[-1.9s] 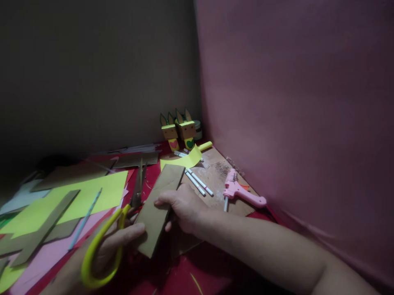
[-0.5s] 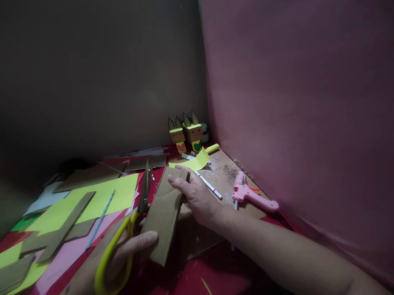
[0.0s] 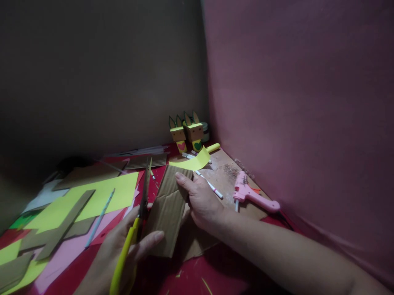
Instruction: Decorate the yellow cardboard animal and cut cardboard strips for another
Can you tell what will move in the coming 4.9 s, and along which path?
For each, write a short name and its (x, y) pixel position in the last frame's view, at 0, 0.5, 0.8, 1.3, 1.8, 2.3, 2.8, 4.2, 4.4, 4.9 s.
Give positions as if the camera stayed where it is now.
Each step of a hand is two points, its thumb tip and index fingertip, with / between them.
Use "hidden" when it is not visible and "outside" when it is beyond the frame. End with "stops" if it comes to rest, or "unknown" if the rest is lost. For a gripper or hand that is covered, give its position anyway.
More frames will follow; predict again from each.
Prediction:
red and yellow handled scissors: (139, 221) (146, 225) (149, 227) (148, 222) (137, 215) (157, 233) (126, 256) stops
creased cardboard rectangle: (169, 211) (172, 210) (173, 210) (175, 207) (186, 195) (190, 192) (181, 199) (159, 190) (151, 195) (144, 218)
left hand: (165, 226)/(158, 207) (169, 230)/(162, 209) (171, 230)/(166, 210) (177, 228)/(171, 209) (163, 220)/(158, 207) (156, 237)/(161, 230) (174, 216)/(181, 217) (127, 208)/(141, 207) (123, 212)/(138, 213) (123, 218)/(125, 239)
right hand: (175, 173)/(173, 174) (177, 171)/(172, 171) (176, 170)/(175, 168) (180, 165)/(175, 170) (190, 155)/(186, 165) (194, 155)/(189, 165) (186, 158)/(182, 170) (180, 180)/(185, 171) (176, 185)/(179, 180) (169, 214)/(162, 199)

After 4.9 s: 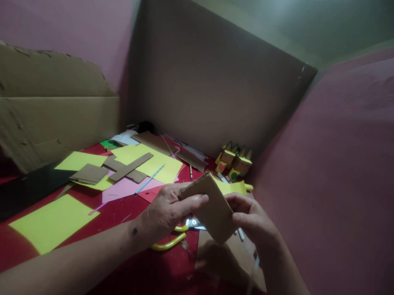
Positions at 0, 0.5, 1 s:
creased cardboard rectangle: (212, 208) (216, 239) (220, 247)
right hand: (230, 220)/(220, 203) (214, 218)/(207, 214) (221, 219)/(211, 213)

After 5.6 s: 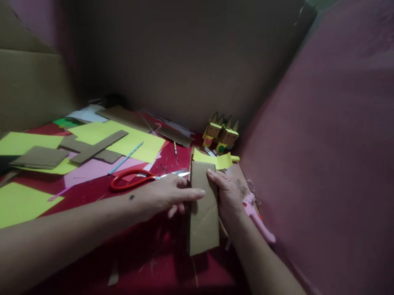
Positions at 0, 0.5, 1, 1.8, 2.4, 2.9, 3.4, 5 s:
creased cardboard rectangle: (204, 208) (192, 182) (193, 185) (180, 182) (172, 181) (170, 187) stops
plain cardboard rectangle: hidden hidden hidden (201, 180) (204, 175) (199, 176) (192, 179) (197, 184)
light blue pencil: (126, 158) (126, 158) (126, 158) (126, 158) (126, 158) (126, 158) (126, 158) (136, 155)
left hand: (205, 191)/(193, 201) (190, 171)/(187, 171) (192, 173)/(184, 185) unknown
right hand: (207, 171)/(203, 174) (194, 181)/(181, 186) (195, 177)/(175, 188) (196, 176)/(189, 174) (204, 190)/(202, 174) (199, 189)/(196, 175) (191, 194)/(186, 178) (196, 193)/(193, 179)

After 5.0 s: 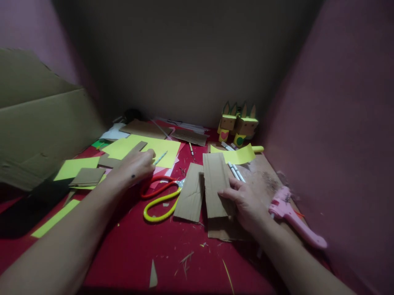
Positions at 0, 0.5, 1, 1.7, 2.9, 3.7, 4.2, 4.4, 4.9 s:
plain cardboard rectangle: (217, 185) (217, 190) (210, 197) (209, 198) (209, 196) (208, 196) stops
light blue pencil: (157, 161) (153, 154) (152, 161) (182, 165) (201, 197) (199, 198) (199, 211) (194, 215) (196, 217)
left hand: (151, 167)/(153, 160) (149, 161)/(150, 152) (154, 157)/(156, 150) (186, 161)/(184, 166) (206, 203)/(204, 203) (195, 199)/(198, 204) (197, 201)/(200, 209) (190, 200)/(195, 209) (194, 204)/(196, 212)
right hand: (218, 194)/(213, 179) (217, 197)/(214, 180) (212, 199)/(207, 183) (229, 181)/(224, 180) (213, 217)/(205, 223) (212, 218)/(205, 220) (211, 219)/(205, 220) (212, 219)/(206, 216) (214, 220)/(206, 216)

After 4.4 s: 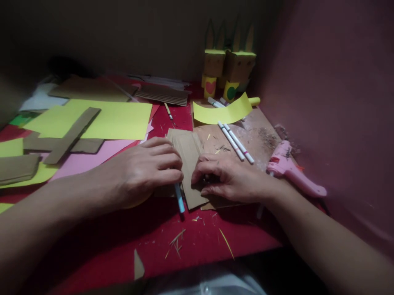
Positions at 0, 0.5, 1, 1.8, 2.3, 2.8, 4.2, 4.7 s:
plain cardboard rectangle: (190, 166) (190, 167) (191, 165) (192, 175) (194, 175) (195, 176) (194, 174) (195, 171)
light blue pencil: (178, 193) (181, 194) (183, 190) (183, 193) (173, 166) (97, 144) stops
long cardboard strip: (73, 135) (73, 135) (73, 135) (73, 135) (73, 135) (71, 137) (165, 176) (168, 179)
left hand: (171, 175)/(179, 184) (177, 179)/(181, 188) (177, 175)/(185, 182) (181, 174)/(188, 182) (157, 157)/(164, 167) (86, 131)/(75, 131) (171, 174)/(182, 168) (172, 175)/(178, 176)
right hand: (202, 191)/(194, 189) (204, 192)/(194, 189) (204, 191)/(194, 189) (199, 159)/(202, 153) (198, 165)/(205, 156) (200, 165)/(202, 148) (202, 166)/(201, 151) (202, 167)/(199, 149)

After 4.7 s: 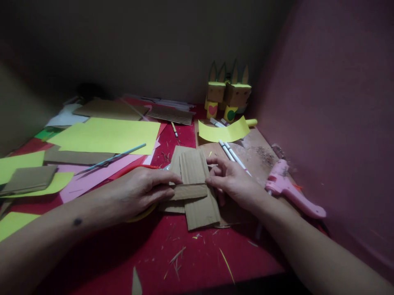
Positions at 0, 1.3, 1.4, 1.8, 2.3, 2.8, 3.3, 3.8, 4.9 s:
plain cardboard rectangle: (198, 186) (195, 181) (195, 182) (194, 160) stops
long cardboard strip: (172, 193) (155, 193) (154, 193) (153, 201) (181, 221) (181, 226) (183, 225) (175, 234) (172, 233)
right hand: (205, 182)/(202, 165) (204, 180)/(207, 159) (204, 181)/(206, 156) (205, 176)/(207, 157) (194, 187)/(196, 185) (192, 199)/(194, 185) (198, 206)/(196, 207) (203, 201)/(189, 200) (196, 185)/(192, 175)

